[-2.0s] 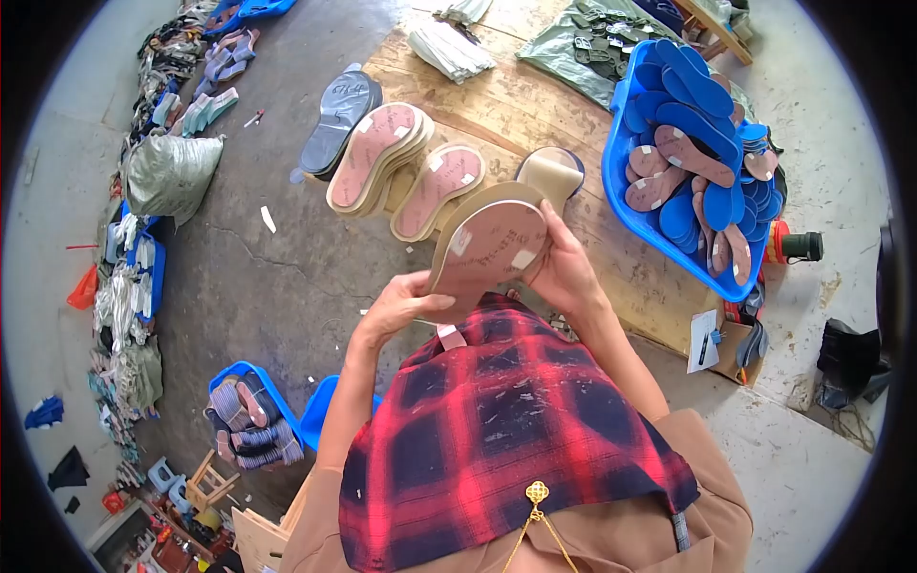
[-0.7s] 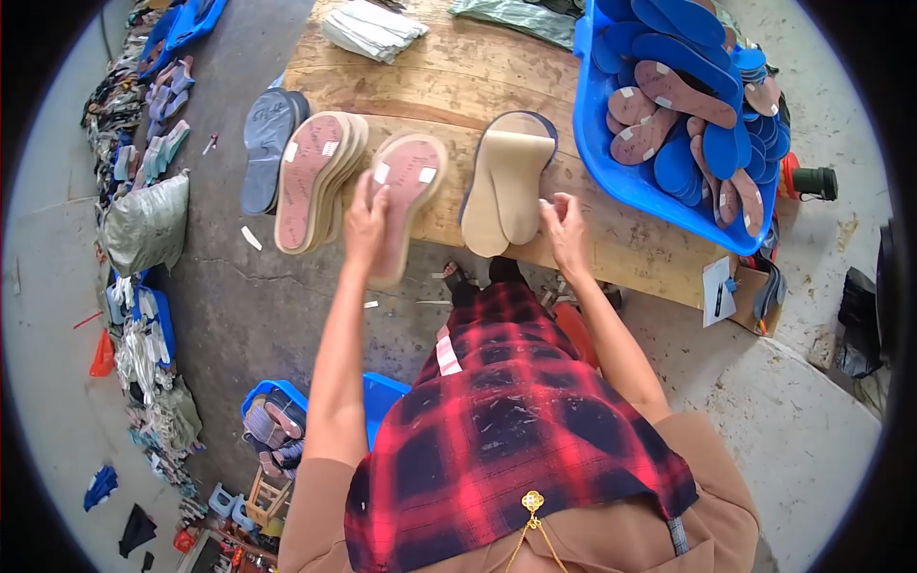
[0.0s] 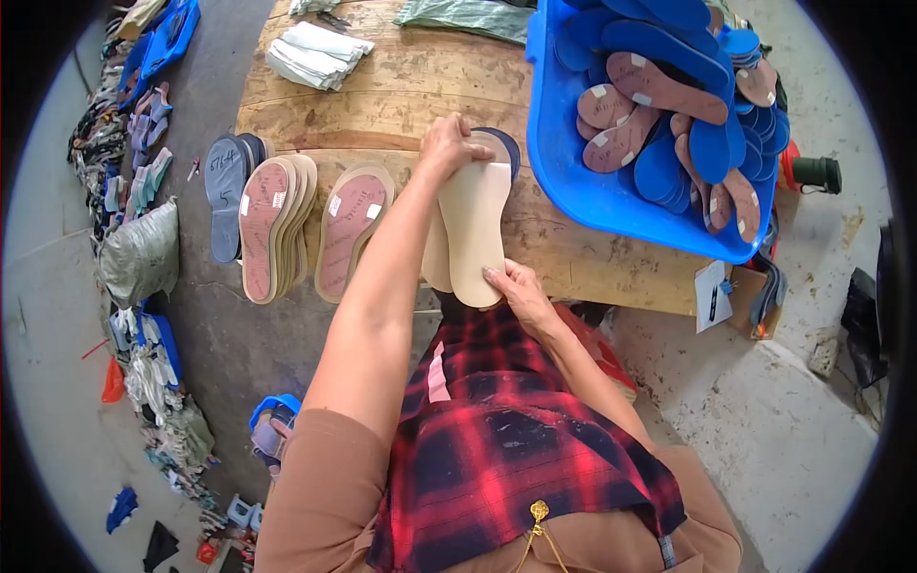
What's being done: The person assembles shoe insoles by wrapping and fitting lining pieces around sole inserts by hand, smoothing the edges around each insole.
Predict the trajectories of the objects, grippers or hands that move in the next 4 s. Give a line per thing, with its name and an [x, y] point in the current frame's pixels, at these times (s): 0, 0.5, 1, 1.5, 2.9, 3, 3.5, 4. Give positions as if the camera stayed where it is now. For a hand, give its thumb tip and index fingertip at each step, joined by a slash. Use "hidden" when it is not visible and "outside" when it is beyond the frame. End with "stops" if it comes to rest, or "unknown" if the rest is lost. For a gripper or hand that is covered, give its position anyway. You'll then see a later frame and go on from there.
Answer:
beige lining piece: [476, 229] [462, 292] [512, 348] [462, 182] [464, 243] [463, 241] [438, 279] [431, 288]
pink and blue sole insert: [666, 89] [666, 89] [666, 89] [666, 89] [645, 186] [520, 229] [463, 258] [467, 261]
left hand: [488, 154]/[461, 134] [490, 150]/[464, 136] [461, 202]/[457, 224] [463, 196]/[467, 169] [443, 305]/[451, 296] [440, 306]/[450, 297] [427, 316]/[443, 303] [442, 321]/[441, 306]
right hand: [486, 270]/[477, 271] [462, 351]/[453, 343] [523, 370]/[513, 347] [653, 152]/[658, 140] [618, 213]/[623, 187] [510, 255]/[512, 231] [455, 282]/[456, 261] [490, 285]/[489, 283]

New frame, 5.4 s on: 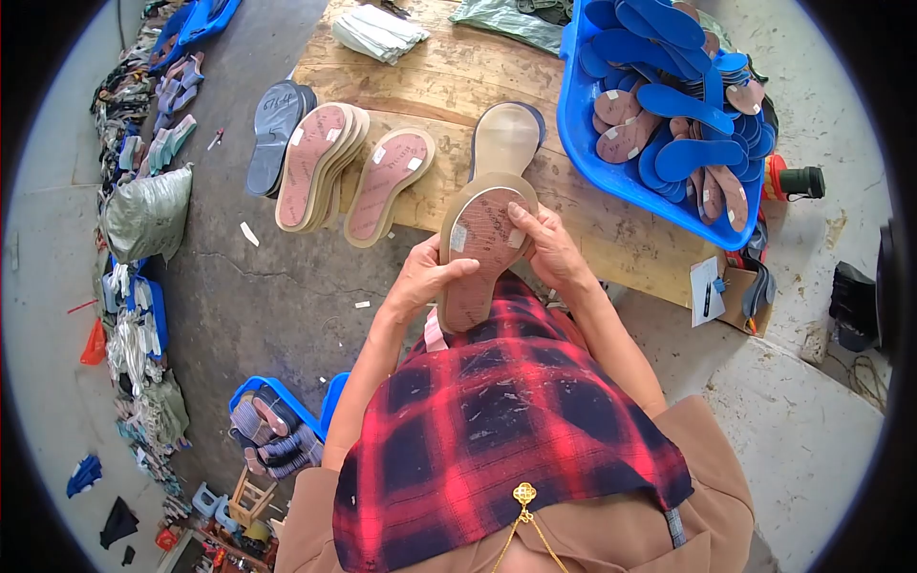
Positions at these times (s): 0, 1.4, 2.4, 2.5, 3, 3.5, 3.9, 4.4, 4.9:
beige lining piece: [484, 246] [388, 182] hidden hidden hidden hidden hidden hidden hidden
pink and blue sole insert: [481, 254] [380, 177] stops
beige lining piece: [506, 143] [502, 168] [494, 155] [488, 150] [488, 184] [487, 194] [500, 178] stops
pink and blue sole insert: [685, 107] [685, 107] [685, 107] [685, 107] [680, 106] [557, 143] [478, 169] [392, 226] [391, 243]
left hand: [473, 256]/[477, 239] [451, 221]/[445, 209] [500, 145]/[502, 133] [509, 113]/[508, 103] [495, 196]/[493, 210] [472, 232]/[478, 225] [472, 218]/[446, 201] [369, 208]/[419, 190] [373, 229]/[423, 219]
right hand: [517, 207]/[496, 203] [502, 207]/[508, 205] [523, 184]/[519, 164] [517, 179]/[508, 156] [692, 113]/[693, 88] [559, 164]/[557, 153] [497, 211]/[497, 185] [461, 242]/[461, 233] [443, 280]/[449, 271]

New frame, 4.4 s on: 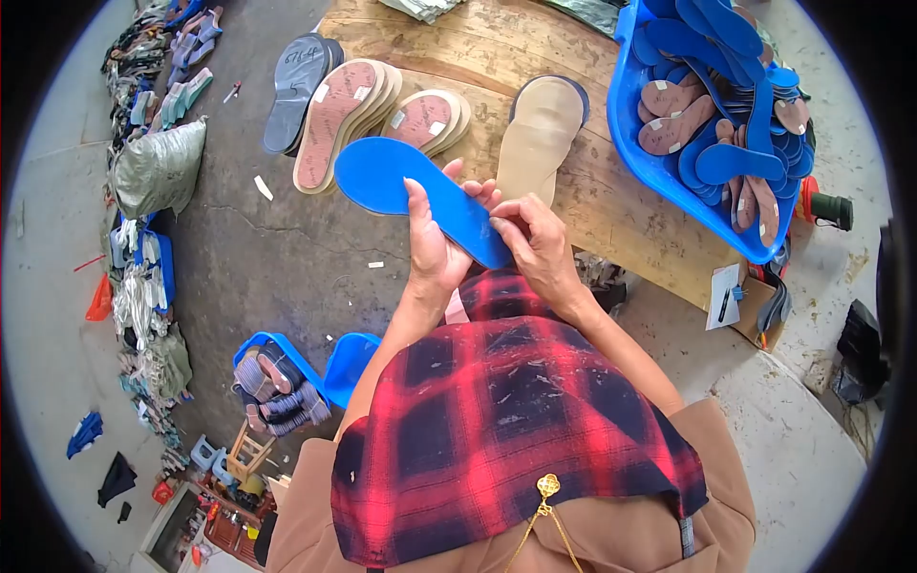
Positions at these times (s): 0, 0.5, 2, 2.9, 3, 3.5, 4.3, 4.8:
beige lining piece: [530, 155] [530, 155] [532, 156] [517, 177] [517, 177] [501, 180] [501, 243] [482, 205]
pink and blue sole insert: [423, 198] [421, 216] [584, 206] [525, 172] [524, 173] [533, 169] [500, 251] [457, 195]
left hand: [402, 180]/[458, 164] [404, 202]/[459, 195] [500, 208]/[503, 202] [486, 221]/[499, 213] [487, 221]/[500, 213] [498, 217]/[498, 211] [479, 275]/[483, 254] [487, 211]/[502, 218]
right hand: [501, 226]/[501, 216] [476, 264]/[484, 256] [579, 250]/[581, 225] [528, 194]/[530, 181] [528, 195]/[530, 181] [541, 205]/[531, 209] [572, 203]/[531, 194] [591, 168]/[590, 137]

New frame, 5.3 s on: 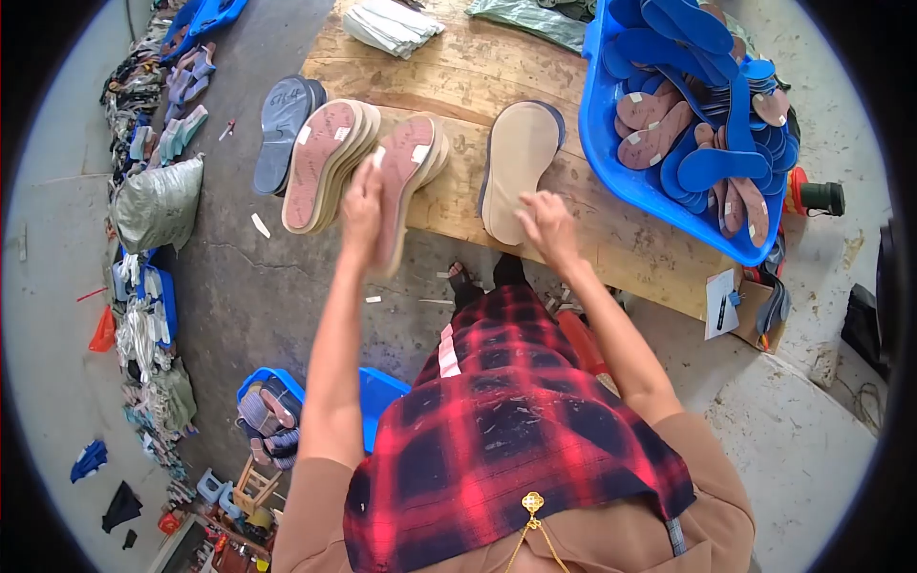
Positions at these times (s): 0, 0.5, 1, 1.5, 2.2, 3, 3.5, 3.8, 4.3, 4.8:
beige lining piece: [517, 169] [521, 158] [550, 99] [530, 143] [548, 151] [482, 215] [471, 229] [466, 224] [469, 225] [488, 252]
pink and blue sole insert: [721, 166] [721, 166] [721, 166] [721, 166] [720, 166] [507, 208] [500, 215] [506, 207] [500, 235] [493, 255]
left hand: [381, 170]/[374, 155] [467, 220]/[477, 226] [448, 179]/[495, 186] [500, 184]/[501, 171] [508, 196]/[508, 183] [470, 256]/[483, 248] [468, 264]/[481, 260] [472, 259]/[474, 247] [452, 287]/[454, 270] [476, 264]/[477, 250]
right hand: [521, 214]/[524, 199] [521, 205]/[526, 201] [572, 117]/[571, 119] [563, 174]/[558, 173] [721, 168]/[718, 140] [504, 213]/[503, 202] [497, 226]/[495, 216] [522, 230]/[503, 250] [532, 210]/[499, 208] [553, 200]/[514, 198]

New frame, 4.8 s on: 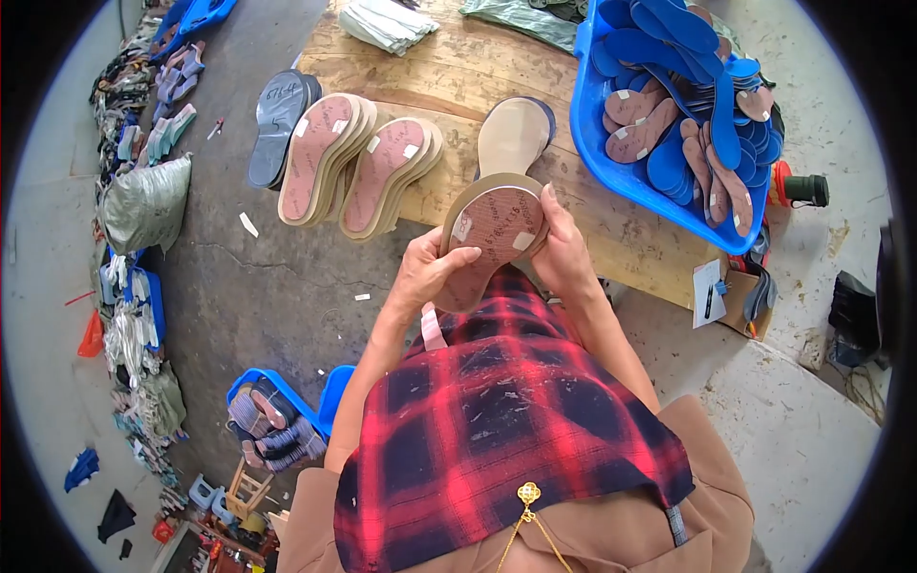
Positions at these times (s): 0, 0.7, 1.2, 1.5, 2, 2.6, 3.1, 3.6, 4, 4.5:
beige lining piece: [490, 235] [461, 251] [393, 168] [397, 166] hidden hidden hidden hidden hidden hidden
pink and blue sole insert: [490, 242] [419, 188] [384, 163] [378, 171] stops
beige lining piece: [512, 138] [512, 138] [509, 159] [513, 148] [505, 172] [488, 194] [472, 218] [473, 228] [464, 220] [494, 238]
pink and blue sole insert: [642, 133] [642, 133] [642, 133] [642, 133] [641, 132] [535, 167] [496, 206] [512, 196] [491, 226] [494, 237]
left hand: [476, 249]/[476, 237] [466, 264]/[473, 278] [380, 166]/[361, 146] [451, 196]/[478, 210] [497, 226]/[500, 224] [470, 240]/[482, 234] [464, 254]/[480, 244] [474, 261]/[476, 245] [439, 289]/[437, 269] [473, 266]/[480, 248]
right hand: [550, 187]/[512, 185] [477, 129]/[477, 115] [506, 210]/[508, 199] [523, 183]/[525, 182] [650, 131]/[640, 119] [550, 164]/[542, 153] [509, 194]/[501, 184] [520, 211]/[495, 229] [526, 212]/[495, 209] [572, 195]/[527, 186]

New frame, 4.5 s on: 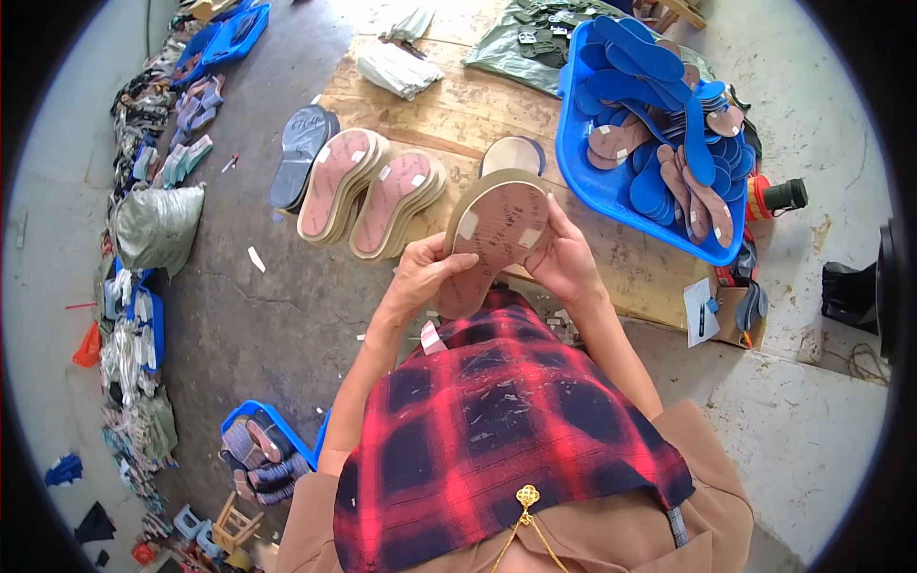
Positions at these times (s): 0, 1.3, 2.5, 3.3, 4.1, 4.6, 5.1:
beige lining piece: [491, 236] [408, 189] [410, 193] hidden hidden hidden hidden
pink and blue sole insert: [491, 244] [398, 191] [386, 202] stops
beige lining piece: [512, 156] [504, 190] [495, 201] [469, 223] [462, 241] [482, 256] [461, 227]
pink and blue sole insert: [709, 199] [709, 199] [725, 199] [490, 212] [486, 242] [482, 257] [438, 211]
left hand: [474, 259]/[479, 247] [404, 201]/[390, 184] [473, 238]/[479, 237] [462, 253]/[474, 249] [453, 284]/[456, 275] [463, 268]/[466, 259] [462, 226]/[477, 234]
right hand: [555, 197]/[517, 191] [501, 234]/[505, 229] [726, 198]/[732, 199] [498, 203]/[498, 200] [506, 219]/[483, 220] [537, 203]/[492, 212] [504, 157]/[499, 151]

